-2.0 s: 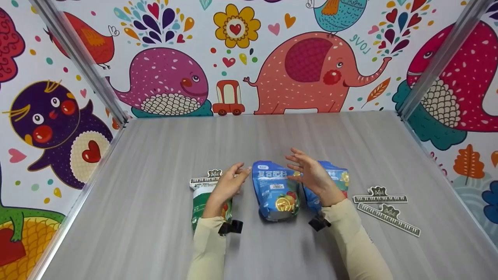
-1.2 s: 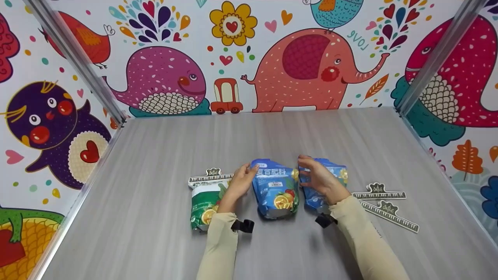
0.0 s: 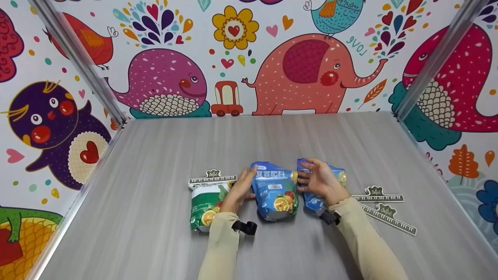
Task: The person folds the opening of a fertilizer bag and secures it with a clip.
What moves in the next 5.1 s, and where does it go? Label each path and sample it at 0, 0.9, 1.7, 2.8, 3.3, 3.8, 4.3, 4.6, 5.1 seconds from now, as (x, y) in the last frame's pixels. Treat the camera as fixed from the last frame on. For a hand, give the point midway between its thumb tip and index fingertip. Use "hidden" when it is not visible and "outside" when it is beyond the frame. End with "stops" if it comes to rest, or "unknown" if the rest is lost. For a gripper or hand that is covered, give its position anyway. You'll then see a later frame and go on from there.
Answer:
right hand: (303, 166) (303, 167) (300, 171) (302, 173) (303, 175) (305, 176) (305, 173) (304, 171) (304, 168)

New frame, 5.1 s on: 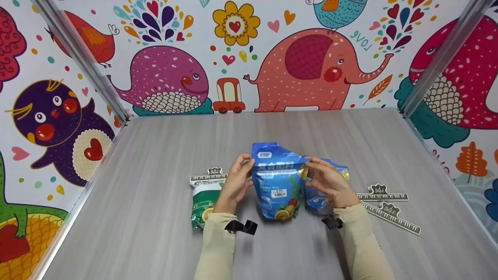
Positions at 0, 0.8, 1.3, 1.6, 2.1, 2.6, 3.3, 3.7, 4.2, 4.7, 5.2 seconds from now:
left hand: (254, 163) (251, 160) (251, 160) (251, 160) (249, 163) (248, 163) (249, 160) (258, 161) (273, 167) stops

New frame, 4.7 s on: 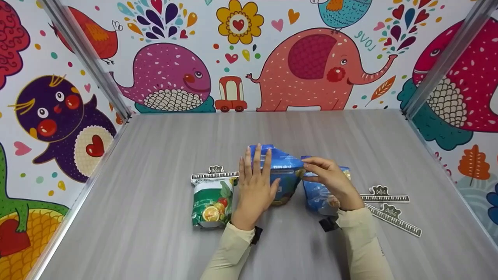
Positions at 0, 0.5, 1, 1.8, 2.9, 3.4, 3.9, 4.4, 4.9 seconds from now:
right hand: (301, 168) (301, 168) (300, 169) (300, 169) (300, 169) (303, 168) (299, 164) (286, 169) (281, 170)

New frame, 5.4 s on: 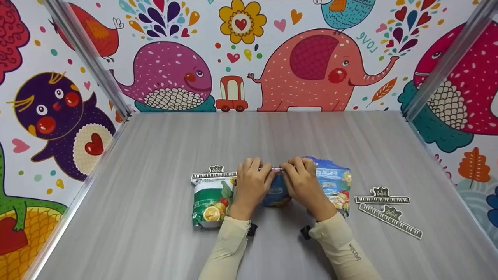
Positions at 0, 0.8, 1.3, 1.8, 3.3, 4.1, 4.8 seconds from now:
right hand: (281, 172) (280, 173) (282, 173) (281, 173) (283, 174) (319, 160) (359, 153)

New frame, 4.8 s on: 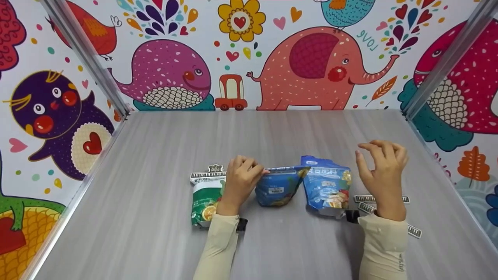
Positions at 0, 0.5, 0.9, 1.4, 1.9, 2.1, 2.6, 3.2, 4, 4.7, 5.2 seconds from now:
right hand: (359, 153) (380, 157) (382, 166) (373, 176) (365, 184) (364, 186) (360, 188) stops

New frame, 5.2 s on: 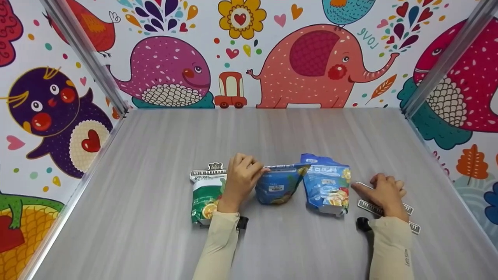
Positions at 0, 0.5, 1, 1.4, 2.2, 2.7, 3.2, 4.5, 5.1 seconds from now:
piano-keyboard bag clip: (384, 197) (383, 196) (384, 192) (386, 182) (379, 173) (367, 167) (349, 167) (329, 169) (326, 169)
right hand: (361, 188) (361, 189) (363, 186) (368, 177) (363, 170) (349, 168) (332, 172) (313, 170) (312, 164)

